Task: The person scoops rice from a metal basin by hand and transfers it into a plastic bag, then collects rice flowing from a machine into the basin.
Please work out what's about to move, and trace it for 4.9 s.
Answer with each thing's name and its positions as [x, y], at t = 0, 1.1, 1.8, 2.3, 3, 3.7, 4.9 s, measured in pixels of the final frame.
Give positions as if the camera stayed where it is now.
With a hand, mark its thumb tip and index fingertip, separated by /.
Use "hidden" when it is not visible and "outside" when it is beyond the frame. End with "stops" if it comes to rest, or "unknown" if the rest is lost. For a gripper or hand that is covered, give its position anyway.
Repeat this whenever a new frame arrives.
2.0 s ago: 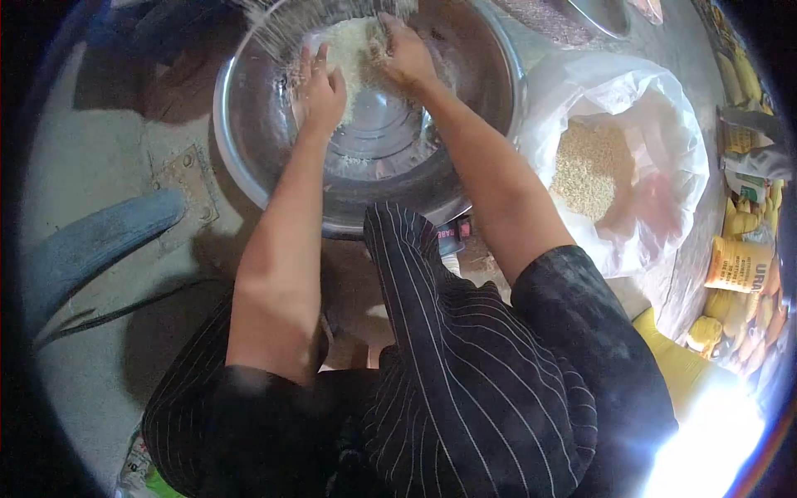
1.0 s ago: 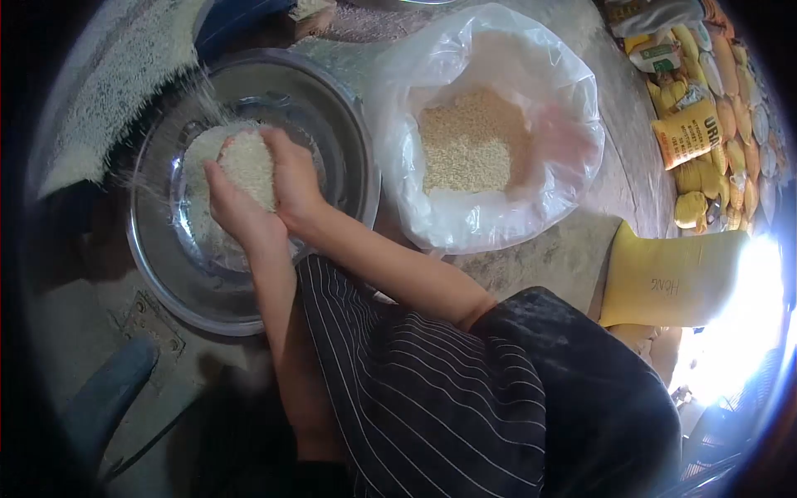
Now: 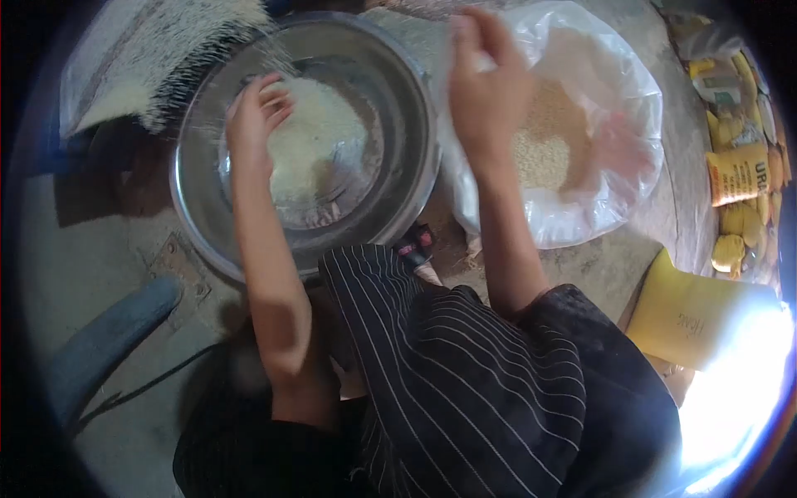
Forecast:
left hand: [258, 82]/[282, 85] [266, 120]/[261, 112] [259, 129]/[287, 103] [546, 90]/[552, 85] [268, 140]/[238, 140] [243, 139]/[274, 113] [481, 157]/[459, 182]
right hand: [456, 31]/[464, 31] [273, 115]/[279, 113] [336, 94]/[313, 103] [587, 98]/[566, 83] [284, 114]/[304, 80] [301, 102]/[286, 109] [487, 144]/[480, 149]

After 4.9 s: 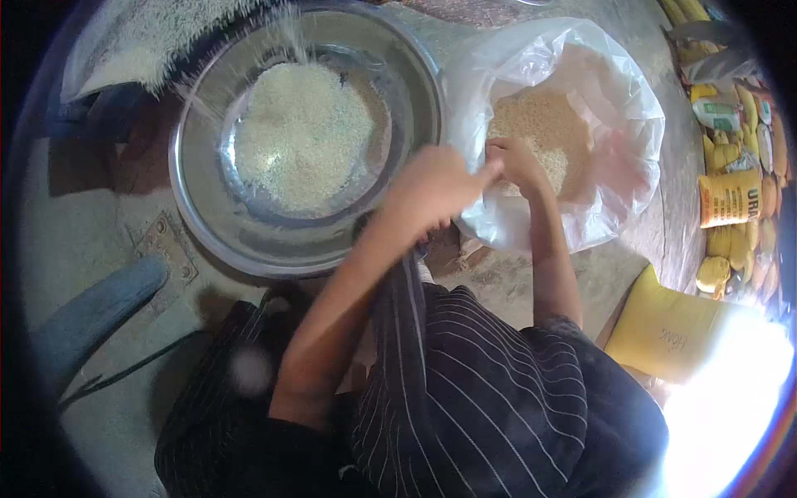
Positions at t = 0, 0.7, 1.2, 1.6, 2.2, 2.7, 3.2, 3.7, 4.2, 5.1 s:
left hand: [489, 161]/[464, 184] [580, 180]/[549, 214] [457, 159]/[439, 163] [264, 143]/[256, 135] [262, 129]/[245, 120] [255, 107]/[278, 100] [291, 46]/[336, 39] [574, 97]/[573, 90] [269, 123]/[254, 122] [258, 109]/[251, 102]
right hand: [490, 149]/[483, 153] [570, 141]/[568, 137] [545, 93]/[544, 82] [302, 117]/[321, 91] [289, 100]/[304, 79] [307, 91]/[296, 100] [399, 40]/[370, 38] [607, 120]/[592, 117] [290, 113]/[322, 75] [279, 98]/[289, 100]

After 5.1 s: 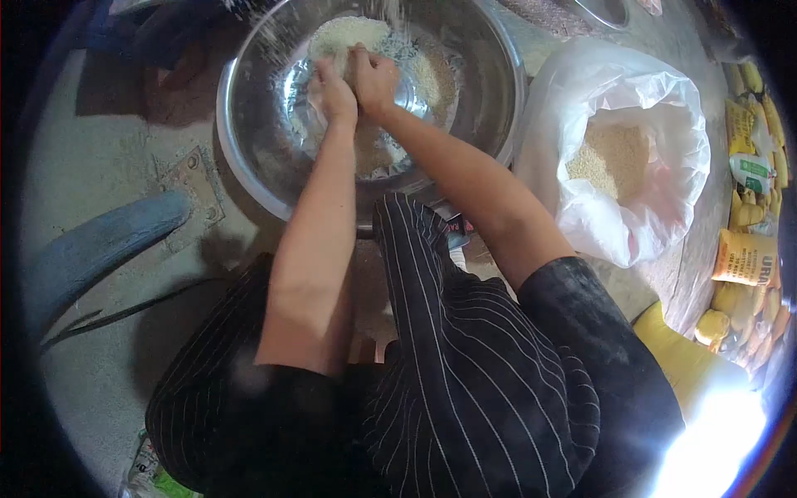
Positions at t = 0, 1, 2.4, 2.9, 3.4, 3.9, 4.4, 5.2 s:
left hand: [330, 58]/[321, 51] [672, 135]/[666, 138] [337, 63]/[337, 56] [318, 66]/[331, 66] [328, 29]/[373, 18] [682, 101]/[661, 114] [310, 99]/[303, 125] [338, 71]/[309, 52]
right hand: [355, 52]/[362, 57] [682, 158]/[670, 135] [376, 50]/[385, 40] [364, 53]/[348, 59] [435, 22]/[402, 27] [676, 148]/[666, 135] [370, 164]/[371, 160] [352, 55]/[362, 34]

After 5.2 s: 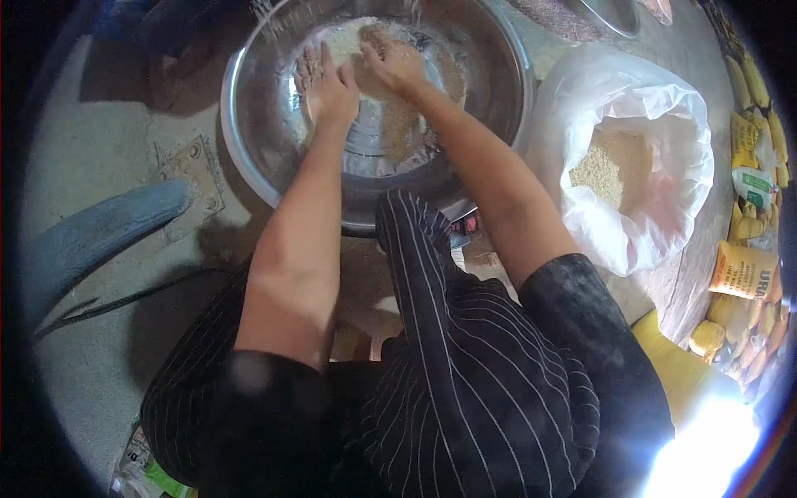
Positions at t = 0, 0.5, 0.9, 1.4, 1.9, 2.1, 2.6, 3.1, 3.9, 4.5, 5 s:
left hand: [346, 65]/[317, 45] [315, 48]/[352, 36] [600, 28]/[626, 61] [529, 52]/[544, 57] [326, 97]/[311, 78] [348, 111]/[307, 81] [366, 131]/[302, 87] [336, 83]/[322, 62] [344, 13]/[404, 4] [690, 192]/[670, 181] [430, 83]/[416, 67]
right hand: [361, 49]/[371, 29] [395, 37]/[372, 45] [661, 106]/[638, 80] [681, 166]/[675, 152] [387, 149]/[400, 110] [403, 106]/[437, 74] [319, 80]/[317, 54] [377, 72]/[394, 45] [450, 26]/[412, 9] [667, 185]/[659, 167] [642, 184]/[651, 178]

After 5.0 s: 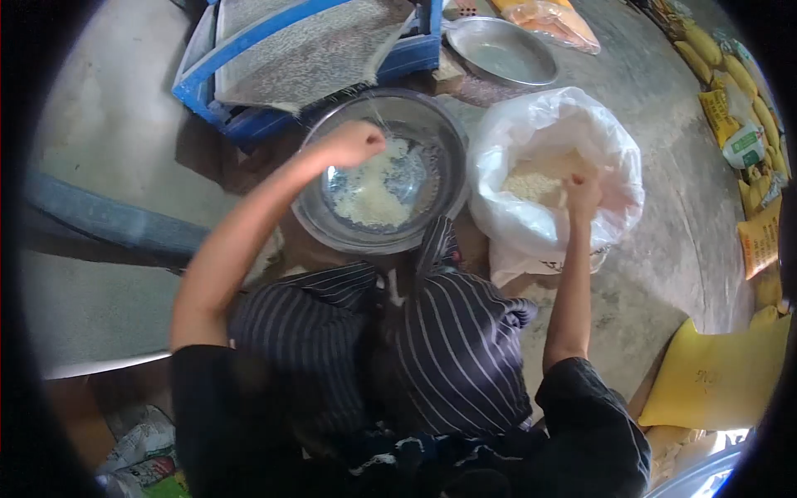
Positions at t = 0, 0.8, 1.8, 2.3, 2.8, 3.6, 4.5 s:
left hand: [383, 150]/[380, 147] [317, 190]/[320, 175] [349, 212]/[338, 184] [343, 200]/[327, 188] [365, 209]/[363, 200] [348, 170]/[339, 157] [320, 196]/[322, 190]
right hand: [569, 177]/[577, 170] [363, 181]/[359, 181] [344, 201]/[335, 175] [357, 169]/[364, 151] [351, 180]/[341, 185] [381, 162]/[366, 162] [565, 192]/[573, 187]

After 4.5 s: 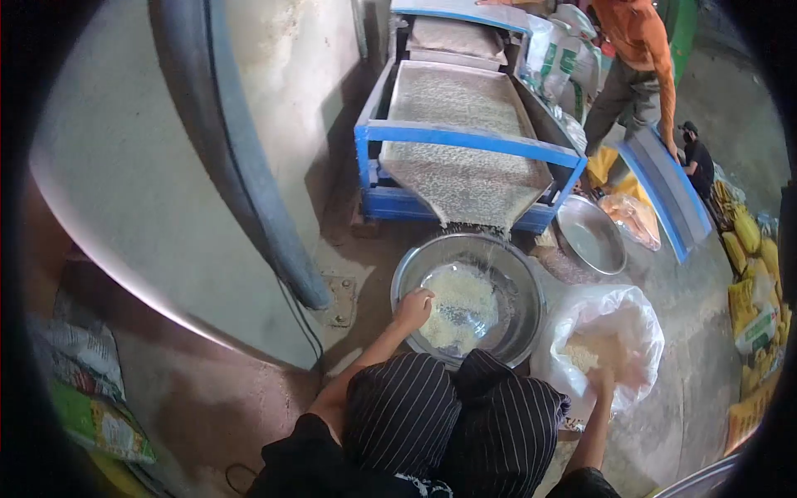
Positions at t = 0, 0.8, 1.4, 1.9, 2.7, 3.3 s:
left hand: [429, 299]/[431, 295] [402, 304]/[392, 278] stops
right hand: [599, 365]/[605, 363] [532, 310]/[533, 308] [515, 333]/[518, 328] [516, 333]/[517, 331] [512, 336]/[512, 343] [511, 336]/[512, 343]

